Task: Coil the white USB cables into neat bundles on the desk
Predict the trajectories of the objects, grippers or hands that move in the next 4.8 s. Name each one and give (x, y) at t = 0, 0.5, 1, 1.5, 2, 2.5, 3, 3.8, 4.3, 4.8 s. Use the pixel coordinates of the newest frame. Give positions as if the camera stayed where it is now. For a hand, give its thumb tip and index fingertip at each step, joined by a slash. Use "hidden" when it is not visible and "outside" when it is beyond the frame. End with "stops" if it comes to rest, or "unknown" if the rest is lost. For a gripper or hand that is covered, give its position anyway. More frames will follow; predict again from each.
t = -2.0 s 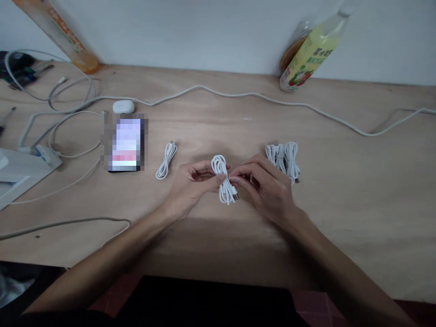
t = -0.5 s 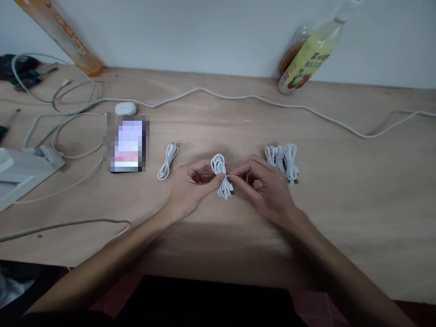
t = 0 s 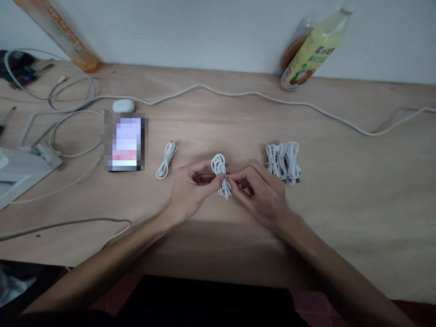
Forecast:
left hand: (232, 178)/(229, 168) (233, 177)/(229, 169) (233, 174)/(233, 163) (233, 170)/(235, 165) (235, 171)/(235, 162) (229, 171)/(230, 159) (233, 179)/(225, 162) (233, 176)/(225, 165) (233, 176)/(226, 164) (229, 169)/(221, 164)
right hand: (232, 177)/(230, 186) (230, 179)/(227, 191) (233, 168)/(234, 170) (227, 171)/(228, 169) (228, 174)/(225, 166) (227, 176)/(225, 168) (229, 174)/(228, 169) (229, 175)/(228, 175) (229, 176)/(230, 178) (232, 173)/(227, 172)

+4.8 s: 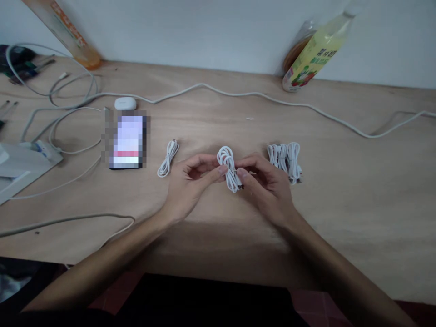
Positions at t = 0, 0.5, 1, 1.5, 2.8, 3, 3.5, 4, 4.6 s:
coiled white USB cable: (230, 170) (228, 171) (232, 178) (234, 180) (230, 185) (228, 185) (220, 184) (222, 183) (235, 166)
left hand: (232, 168)/(224, 163) (224, 158)/(218, 163) (229, 164)/(231, 158) (228, 166)/(230, 164) (227, 169)/(228, 171) (224, 168)/(227, 172) (226, 169)/(234, 173) (232, 165)/(239, 164) (238, 175)/(232, 159)
right hand: (235, 172)/(230, 171) (226, 193)/(237, 166) (247, 206)/(245, 175) (231, 198)/(233, 168) (228, 205)/(229, 174) (229, 204)/(231, 174) (236, 178)/(232, 166) (233, 176)/(230, 176) (245, 162)/(243, 163)

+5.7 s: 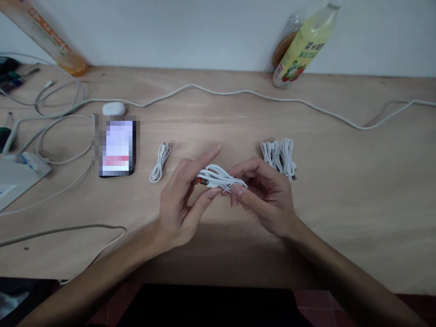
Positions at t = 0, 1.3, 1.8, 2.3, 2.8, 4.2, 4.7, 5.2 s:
left hand: (216, 191)/(214, 152) (224, 199)/(210, 149) (226, 194)/(219, 150) (221, 191)/(222, 150) (222, 190)/(223, 150) (224, 183)/(215, 145) stops
right hand: (227, 188)/(228, 181) (228, 186)/(228, 178) (229, 188)/(230, 181) (227, 190)/(230, 181) (227, 189)/(231, 182) (227, 173)/(229, 185) (231, 168)/(226, 182) (230, 167)/(229, 187)

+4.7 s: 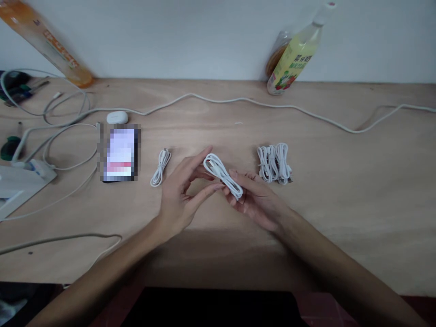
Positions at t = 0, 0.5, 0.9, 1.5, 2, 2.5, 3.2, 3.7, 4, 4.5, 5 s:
coiled white USB cable: (223, 176) (222, 179) (223, 178) (227, 180) (228, 178) (228, 175) (222, 177) (217, 169) stops
left hand: (222, 188)/(214, 145) (221, 187)/(214, 148) (221, 186)/(215, 149) (222, 183)/(217, 154) (221, 180)/(218, 154) (219, 178)/(218, 149) (216, 171)/(215, 150) (213, 166)/(202, 158) (214, 166)/(203, 160) (216, 166)/(202, 166) (214, 166)/(208, 161)
right hand: (227, 171)/(224, 184) (226, 170)/(227, 189) (228, 170)/(228, 185) (229, 169)/(232, 187) (230, 167)/(235, 185) (231, 166)/(236, 180) (225, 172)/(229, 183) (226, 170)/(224, 171) stops

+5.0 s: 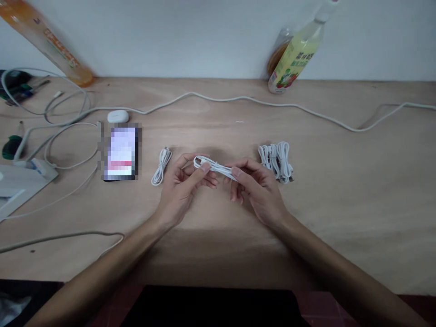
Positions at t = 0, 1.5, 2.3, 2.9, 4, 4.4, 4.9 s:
coiled white USB cable: (216, 167) (216, 170) (217, 170) (220, 178) stops
left hand: (214, 165)/(209, 160) (216, 167)/(215, 152) (221, 172)/(216, 146) (227, 178)/(225, 161) (227, 177)/(228, 165) stops
right hand: (228, 167)/(225, 171) (223, 173)/(223, 176) (225, 175)/(228, 176) (226, 176)/(223, 177) stops

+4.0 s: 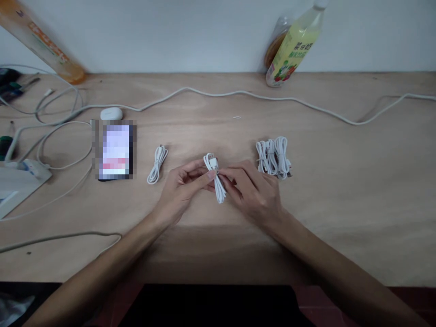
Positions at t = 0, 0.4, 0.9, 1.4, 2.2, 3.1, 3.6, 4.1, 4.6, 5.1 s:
right hand: (223, 173)/(218, 175) (222, 174)/(218, 175) (224, 175)/(217, 176) (223, 175)/(217, 175) (222, 173)/(219, 176) (220, 175)/(221, 181) (220, 174)/(218, 179) (222, 176)/(220, 180) (219, 176)/(225, 182) (222, 175)/(216, 174)

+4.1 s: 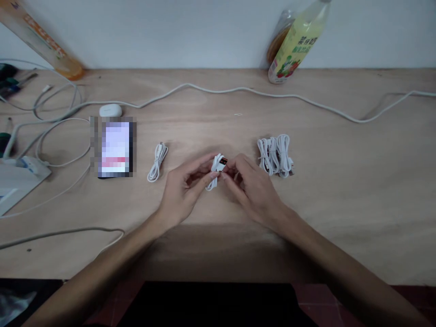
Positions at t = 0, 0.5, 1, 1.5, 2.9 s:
left hand: (221, 174)/(221, 155) (221, 175)/(220, 153) (218, 167)/(222, 162) (222, 170)/(225, 170) (223, 171)/(219, 155)
right hand: (223, 174)/(221, 178) (221, 174)/(226, 180) (224, 173)/(217, 171) (225, 175)/(213, 180) (223, 169)/(221, 175)

